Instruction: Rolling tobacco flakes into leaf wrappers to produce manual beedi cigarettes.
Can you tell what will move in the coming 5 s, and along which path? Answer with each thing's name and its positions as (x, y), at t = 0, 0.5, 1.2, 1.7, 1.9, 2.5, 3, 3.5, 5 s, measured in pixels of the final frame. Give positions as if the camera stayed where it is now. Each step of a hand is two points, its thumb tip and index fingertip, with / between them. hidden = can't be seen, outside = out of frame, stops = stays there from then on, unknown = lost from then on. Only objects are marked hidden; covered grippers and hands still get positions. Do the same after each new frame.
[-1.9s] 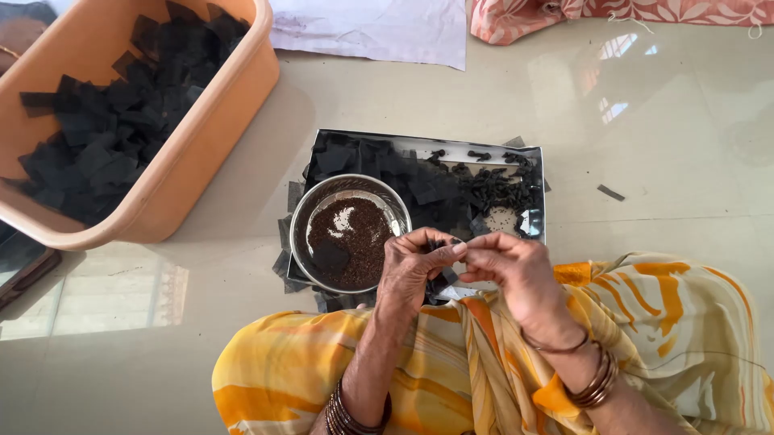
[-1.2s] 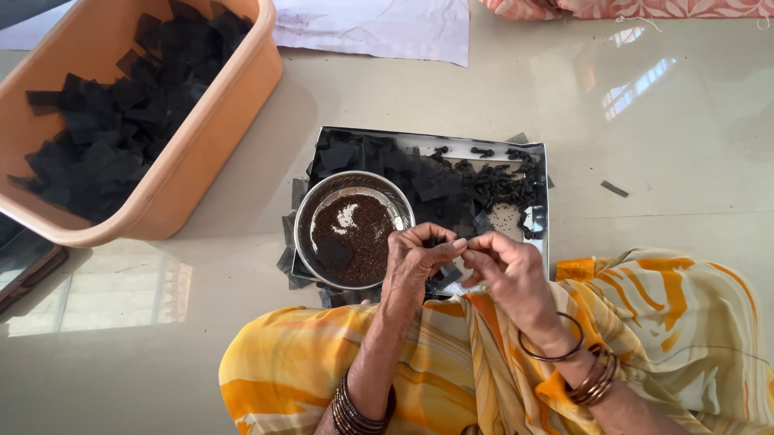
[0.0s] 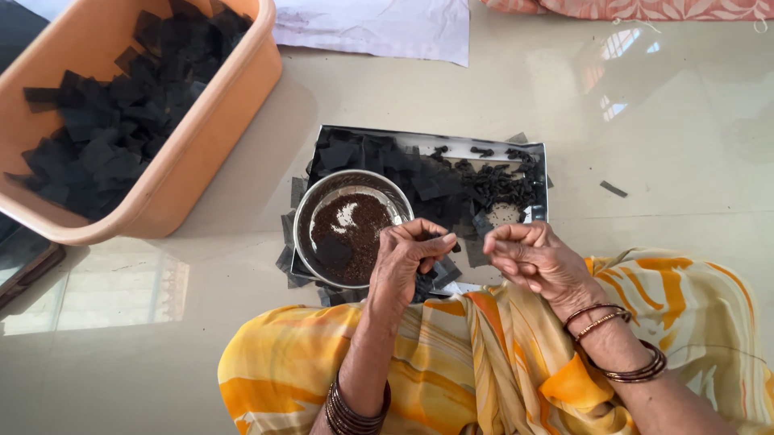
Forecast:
bunch of tied black fabric buds: (440, 254) (443, 259) (456, 270) (455, 272) (454, 269) (461, 278) (462, 270) (458, 276) (442, 267)
left hand: (451, 237)/(445, 239) (458, 242)/(452, 245) (478, 269)/(473, 265) (480, 269)/(476, 264) (475, 264)/(468, 261) (481, 279)/(486, 262) (475, 263)/(475, 256) (479, 271)/(476, 264) (465, 261)/(461, 252)
right hand: (499, 245)/(489, 251) (505, 237)/(490, 240) (484, 230)/(477, 238) (539, 239)/(526, 238) (503, 238)/(487, 226) (523, 277)/(478, 258) (516, 285)/(502, 256) (573, 214)/(567, 222) (538, 246)/(521, 248)

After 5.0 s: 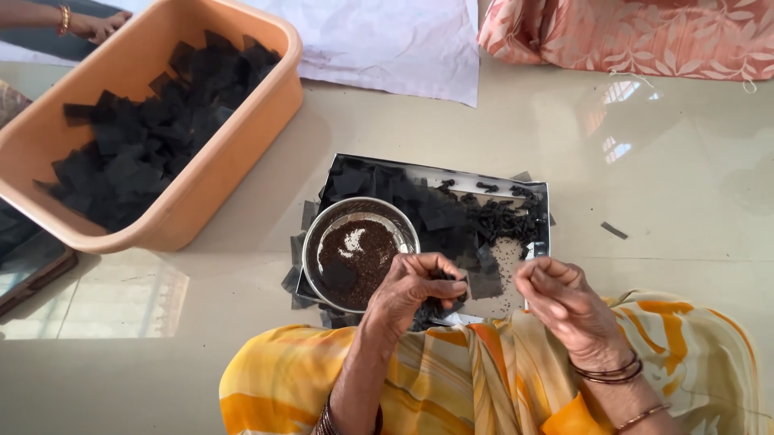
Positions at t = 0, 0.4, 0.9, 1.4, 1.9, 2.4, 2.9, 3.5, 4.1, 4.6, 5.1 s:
bunch of tied black fabric buds: (440, 292) (446, 294) (444, 293) (453, 304) (452, 296) (427, 281) (441, 293) (454, 310) (446, 298) (449, 287) (442, 295)
left hand: (464, 288)/(459, 279) (469, 290)/(462, 282) (465, 291)/(458, 282) (473, 298)/(473, 286) (466, 288)/(469, 282) (435, 266)/(432, 262) (460, 286)/(455, 283) (477, 310)/(470, 308) (467, 287)/(463, 289) (466, 282)/(468, 279) (466, 288)/(463, 284)
right hand: (535, 277)/(519, 279) (521, 273)/(492, 239) (499, 299)/(461, 266) (502, 310)/(471, 279) (509, 312)/(500, 290) (606, 301)/(577, 275) (525, 298)/(492, 283) (487, 283)/(482, 296) (565, 250)/(556, 252) (496, 274)/(493, 275) (515, 269)/(517, 259)

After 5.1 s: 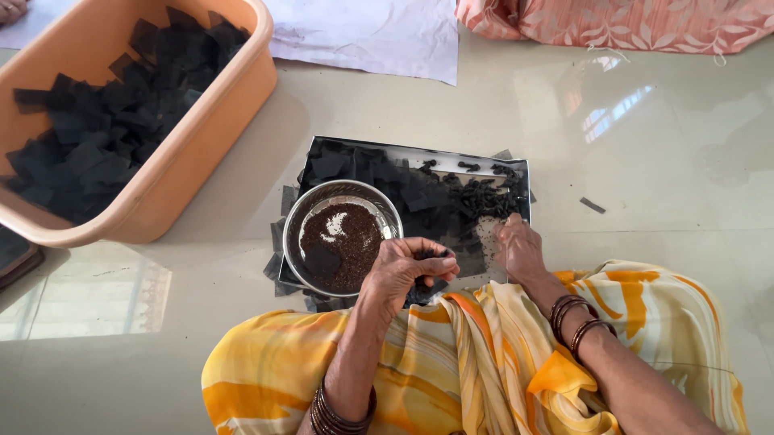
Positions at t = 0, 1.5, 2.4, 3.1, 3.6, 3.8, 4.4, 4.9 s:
left hand: (451, 260)/(448, 257) (450, 255)/(449, 249) (455, 264)/(446, 266) (442, 254)/(434, 256) (431, 255)/(425, 257) (431, 245)/(425, 248) (432, 249)/(427, 252) (435, 248)/(431, 244)
right hand: (499, 242)/(501, 232) (467, 258)/(461, 255) (469, 273)/(455, 275) (485, 265)/(475, 267) (465, 270)/(448, 273) (475, 260)/(461, 262) (482, 238)/(468, 241) (471, 284)/(453, 269)

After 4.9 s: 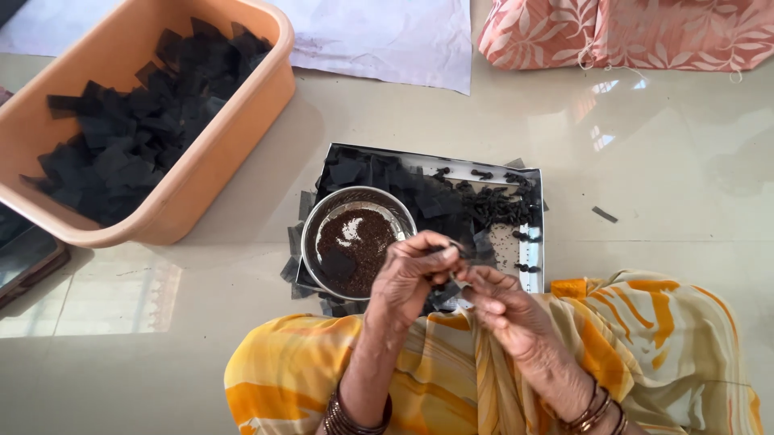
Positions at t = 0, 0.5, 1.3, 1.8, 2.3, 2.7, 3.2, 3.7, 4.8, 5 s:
bunch of tied black fabric buds: (445, 263) (460, 277) (453, 279) (461, 285) (456, 276) (442, 276) (428, 274) (447, 279) stops
left hand: (453, 253)/(449, 249) (476, 273)/(474, 272) (471, 271)/(468, 268) (480, 285)/(482, 277) (468, 267)/(469, 261) (456, 262)/(455, 259) (442, 259)/(441, 258) (471, 276)/(468, 273) stops
right hand: (486, 288)/(469, 273) (484, 251)/(475, 252) (492, 274)/(474, 249) (511, 295)/(475, 260) (512, 286)/(497, 259) (587, 259)/(581, 245) (482, 290)/(474, 299) (478, 252)/(472, 263) (498, 290)/(469, 264) (498, 293)/(471, 268)

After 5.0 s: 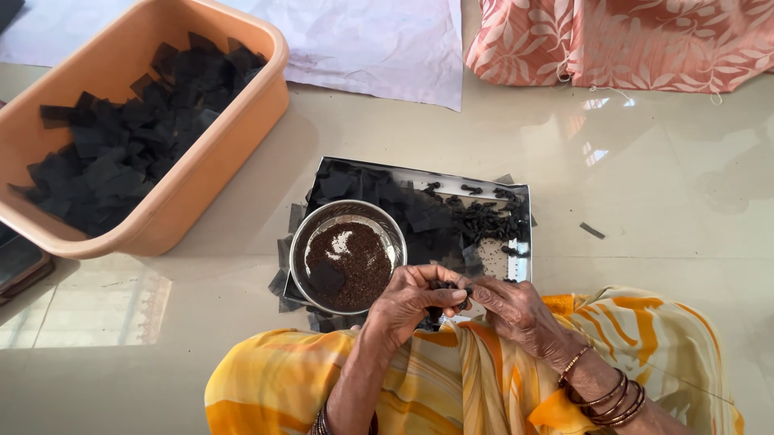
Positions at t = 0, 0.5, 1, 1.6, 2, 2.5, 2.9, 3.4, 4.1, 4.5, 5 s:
bunch of tied black fabric buds: (443, 295) (435, 285) (446, 299) (419, 288) (424, 301) (432, 295) (432, 300) (425, 290) (412, 287) (424, 292) (434, 289)
left hand: (462, 295)/(462, 286) (445, 268)/(447, 266) (468, 294)/(465, 290) (441, 282)/(437, 277) (448, 285)/(448, 290) (461, 289)/(455, 289) (461, 294)/(454, 292) (455, 283)/(449, 281) (443, 277)/(436, 276) (447, 273)/(448, 275) (459, 291)/(456, 289)
right hand: (490, 308)/(462, 283) (493, 300)/(486, 280) (549, 252)/(539, 267) (597, 258)/(574, 261) (509, 276)/(505, 268) (510, 257)/(501, 252) (495, 266)/(492, 258) (516, 287)/(501, 294) (498, 294)/(480, 296) (539, 300)/(524, 304) (597, 236)/(592, 227)

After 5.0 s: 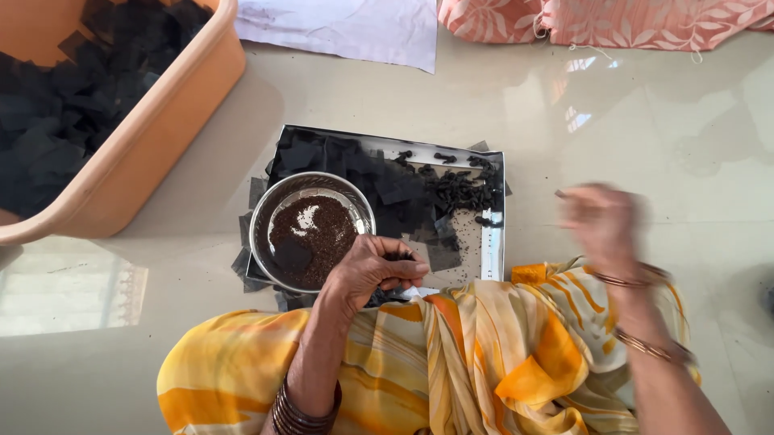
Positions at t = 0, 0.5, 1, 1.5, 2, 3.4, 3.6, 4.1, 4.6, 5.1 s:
small black fabric bud: (489, 222) (463, 234) (437, 246) (427, 247) (427, 248) hidden hidden hidden hidden hidden
left hand: (422, 267)/(420, 266) (430, 266)/(425, 264) (426, 255)/(424, 249) (429, 253)/(424, 249) (419, 243)/(415, 245) (418, 242)/(414, 242) (422, 243)/(420, 242) (425, 254)/(420, 254) (417, 249)/(412, 248) (414, 246)/(409, 246)
right hand: (566, 205)/(561, 197) (485, 234)/(479, 227) (455, 246)/(450, 236) (450, 251)/(441, 249) (425, 267)/(429, 245) (431, 249)/(426, 246) (436, 248)/(428, 248) (425, 259)/(421, 233) (454, 282)/(446, 288) (456, 231)/(445, 236)

